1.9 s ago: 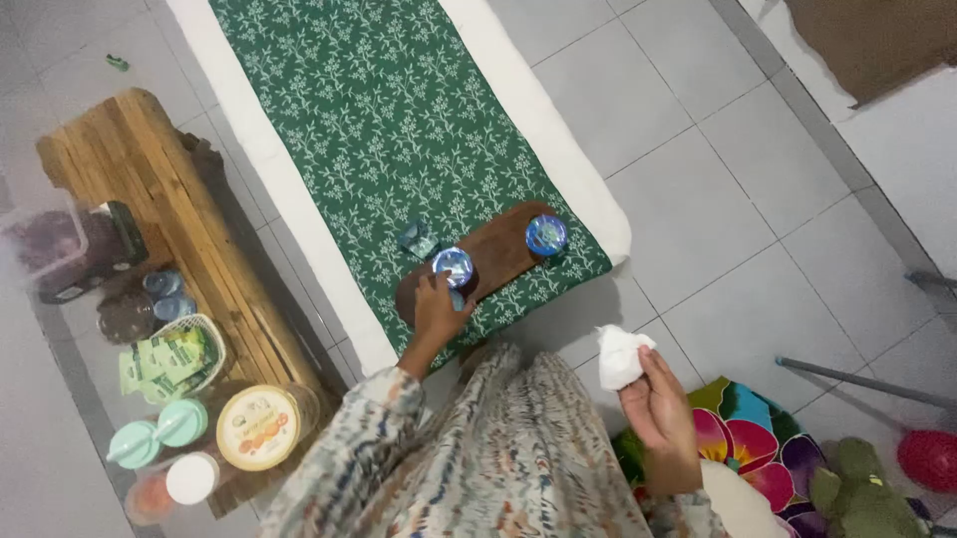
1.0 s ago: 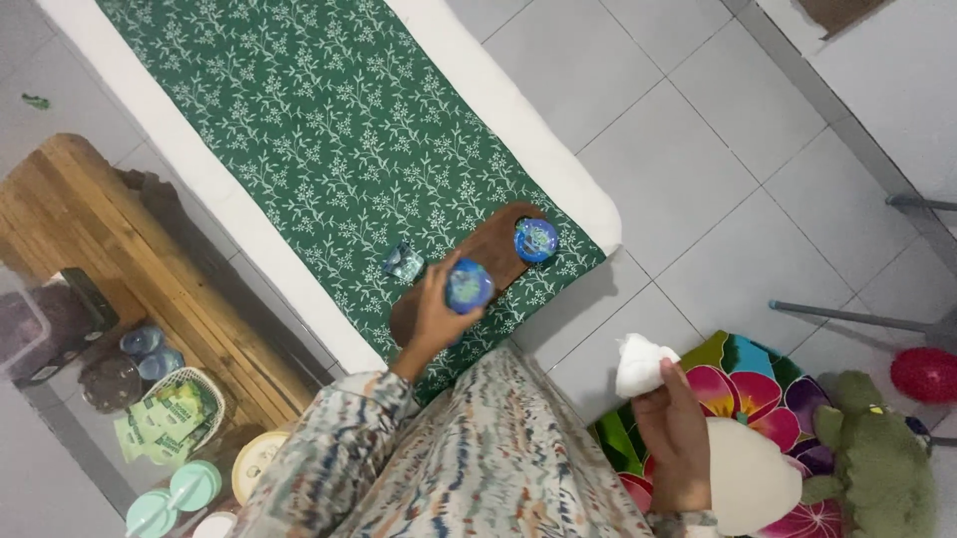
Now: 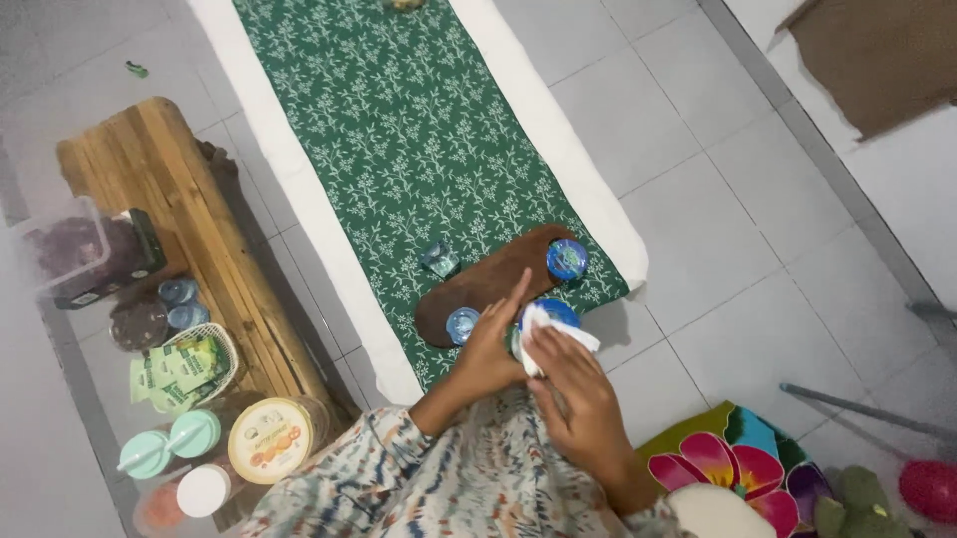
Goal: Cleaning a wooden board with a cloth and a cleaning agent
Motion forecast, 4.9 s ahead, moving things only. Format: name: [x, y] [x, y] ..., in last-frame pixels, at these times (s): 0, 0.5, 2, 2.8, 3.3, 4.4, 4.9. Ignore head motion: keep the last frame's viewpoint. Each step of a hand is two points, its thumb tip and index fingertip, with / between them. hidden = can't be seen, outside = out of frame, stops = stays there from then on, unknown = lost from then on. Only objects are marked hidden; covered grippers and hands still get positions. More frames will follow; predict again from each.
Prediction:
white wiping tissue: [547, 335] [547, 352] [489, 404] [507, 439] [564, 412] [573, 419] [590, 423]
clear water cup with blue lid: [544, 327] [522, 339] [466, 397] [483, 420] [517, 424] [534, 451] [574, 474]
left hand: [551, 362]/[526, 268] [539, 372]/[491, 276] [503, 425]/[426, 348] [516, 445]/[442, 380] [552, 449]/[482, 370] [560, 481]/[500, 377] [605, 502]/[550, 380]
right hand: [533, 381]/[525, 340] [544, 397]/[528, 362] [506, 442]/[471, 425] [521, 478]/[493, 463] [571, 443]/[544, 431] [589, 447]/[565, 437] [579, 493]/[567, 440]

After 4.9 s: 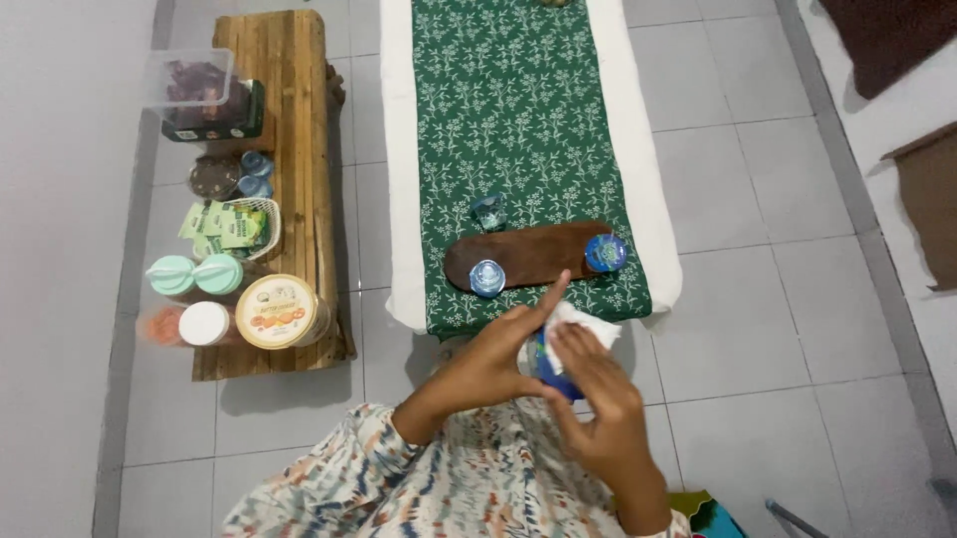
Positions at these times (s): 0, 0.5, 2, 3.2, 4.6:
white wiping tissue: [582, 330] [575, 344] [640, 347] [566, 326] [275, 318]
clear water cup with blue lid: [550, 363] [551, 337] [556, 342] [542, 345] [248, 322]
left hand: [568, 400]/[562, 274] [567, 391]/[561, 258] [565, 359]/[520, 247] [556, 351]/[549, 287] [242, 322]/[251, 281]
right hand: [546, 391]/[555, 337] [543, 413]/[547, 351] [663, 367]/[658, 349] [582, 336]/[565, 307] [290, 319]/[269, 283]

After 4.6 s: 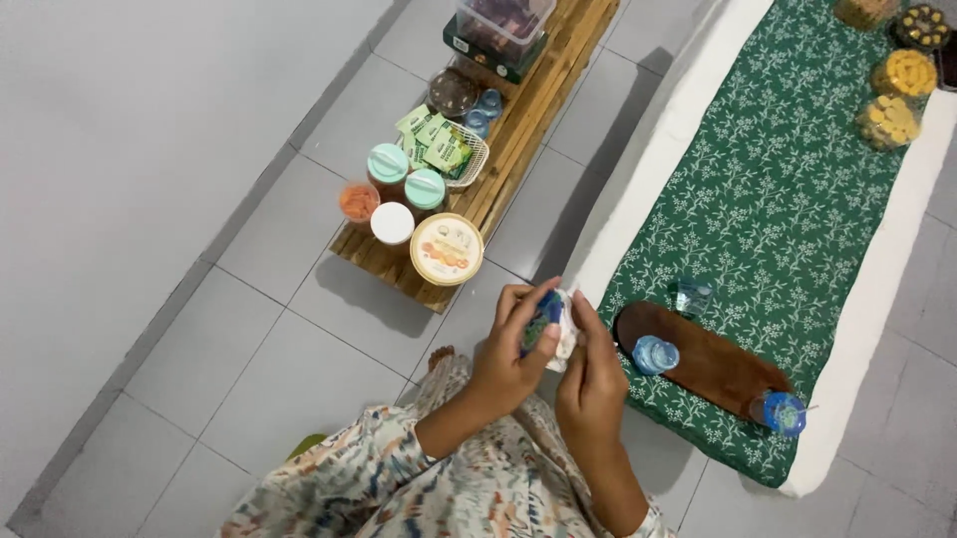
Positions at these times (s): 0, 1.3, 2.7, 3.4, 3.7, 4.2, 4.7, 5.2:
white wiping tissue: [565, 332] [634, 346] [834, 513] [852, 487] [858, 510] [838, 496] [779, 486] [690, 412]
clear water cup with blue lid: [544, 321] [629, 342] [925, 513] [849, 537] outside [838, 537] [770, 473] [669, 406]
left hand: [553, 326]/[557, 281] [607, 326]/[623, 303] [829, 487]/[779, 413] [769, 440]/[778, 454] [761, 445]/[768, 456] [753, 432]/[771, 456] [695, 387]/[715, 408] [627, 347]/[643, 360]
right hand: [579, 343]/[581, 299] [615, 387]/[614, 353] outside/[862, 527] outside/[855, 507] outside/[865, 529] outside/[845, 523] outside/[749, 508] [694, 457]/[687, 426]

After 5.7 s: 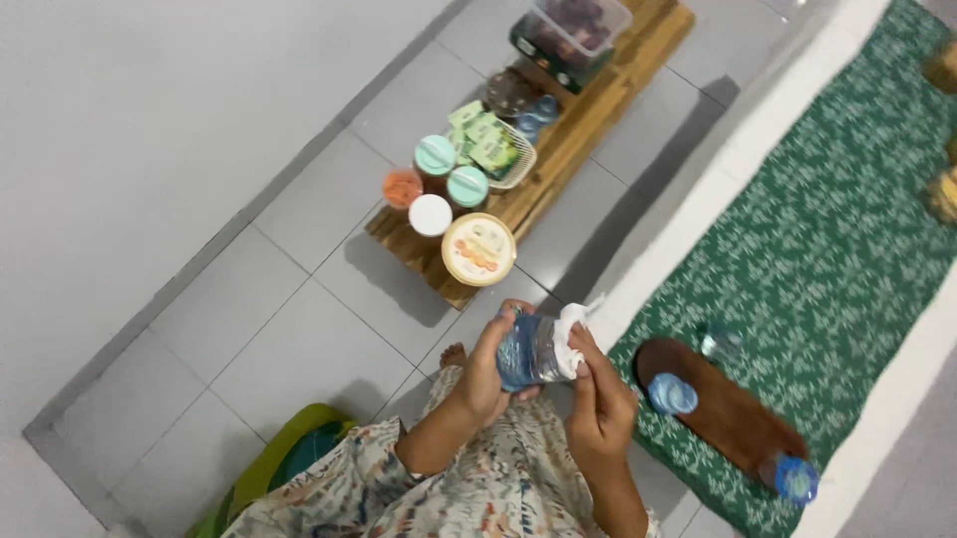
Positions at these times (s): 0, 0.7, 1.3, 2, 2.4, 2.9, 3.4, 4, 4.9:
white wiping tissue: [568, 339] [443, 286] [514, 215] hidden hidden hidden [555, 258] [550, 342] [650, 371]
clear water cup with blue lid: [532, 350] [394, 249] [496, 156] [564, 122] [554, 139] [568, 120] stops
clear water cup with blue lid: [671, 395] [671, 395] [671, 395] [671, 395] [671, 395] [671, 395] [671, 395] [671, 395] [653, 385]
left hand: [511, 312]/[531, 321] [371, 243]/[403, 239] [470, 166]/[478, 177] [486, 250]/[497, 255] [487, 298]/[491, 302] [491, 261]/[492, 267] [481, 249]/[487, 259] [521, 300]/[520, 313] [596, 370]/[589, 374]
right hand: [584, 370]/[571, 337] [467, 303]/[446, 277] [502, 195]/[499, 180] [554, 141]/[576, 139] [545, 161]/[562, 165] [562, 194]/[571, 190] [560, 257]/[570, 245] [559, 345]/[562, 333] [645, 387]/[675, 383]

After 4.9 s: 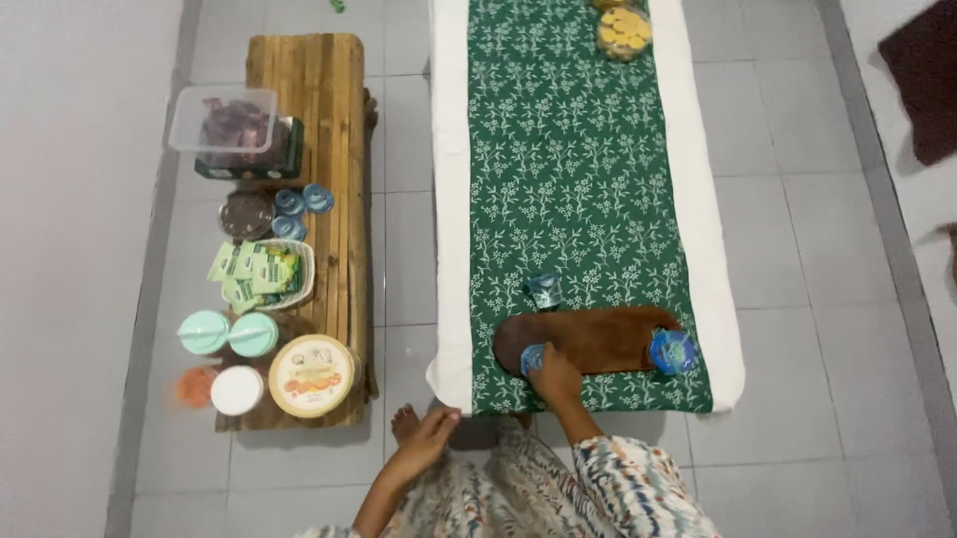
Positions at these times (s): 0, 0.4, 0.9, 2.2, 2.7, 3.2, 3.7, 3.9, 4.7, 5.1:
white wiping tissue: [492, 380] [533, 369] [571, 367] [587, 350] [574, 362] [558, 360] [557, 368] [556, 370] [570, 377] [555, 362]
clear water cup with blue lid: [534, 360] [524, 326] [495, 369] [536, 437] [548, 427] [533, 427] [524, 427] [526, 427] [529, 435] [547, 431]
left hand: [455, 415]/[463, 414] [525, 387]/[503, 353] [531, 382]/[482, 345] [571, 482]/[536, 374] [579, 471]/[550, 374] [562, 463]/[547, 380] [550, 461]/[538, 380] [552, 464]/[541, 382] [552, 475]/[544, 390] [581, 477]/[543, 380]
right hand: [529, 367]/[549, 342] [528, 333]/[527, 314] [586, 361]/[571, 324] [616, 359]/[613, 338] [588, 383]/[587, 369] [592, 368]/[594, 341] [606, 366]/[599, 339] [591, 388]/[590, 356] [601, 381]/[595, 356] [587, 381]/[584, 347]

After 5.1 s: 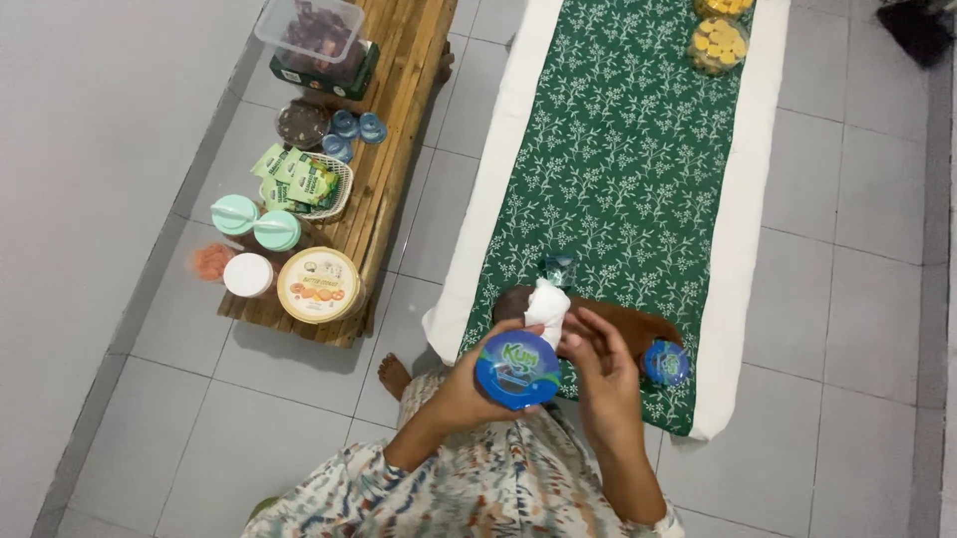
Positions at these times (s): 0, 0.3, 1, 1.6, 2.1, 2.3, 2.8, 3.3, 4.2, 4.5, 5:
white wiping tissue: [546, 311] [555, 317] [551, 320] [556, 340] [580, 330] [532, 343] [520, 329] [516, 339] [495, 348] [496, 330] [488, 342]
clear water cup with blue lid: [517, 369] [522, 376] [514, 374] [516, 384] [522, 367] [525, 368] [513, 349] [517, 331] [506, 331] [528, 340] [520, 332]
left hand: [536, 416]/[529, 324] [539, 419]/[536, 331] [531, 416]/[541, 345] [520, 434]/[530, 342] [539, 415]/[536, 332] [544, 403]/[537, 335] [531, 389]/[528, 310] [532, 377]/[525, 300] [530, 371]/[518, 294] [544, 374]/[539, 309] [534, 374]/[532, 301]
right hand: [571, 337]/[578, 311] [565, 344]/[570, 317] [570, 347]/[597, 307] [555, 367]/[557, 330] [584, 344]/[585, 327] [549, 373]/[536, 336] [514, 386]/[515, 331] [513, 406]/[508, 342] [491, 419]/[484, 354] [488, 402]/[482, 330] [488, 421]/[477, 346]

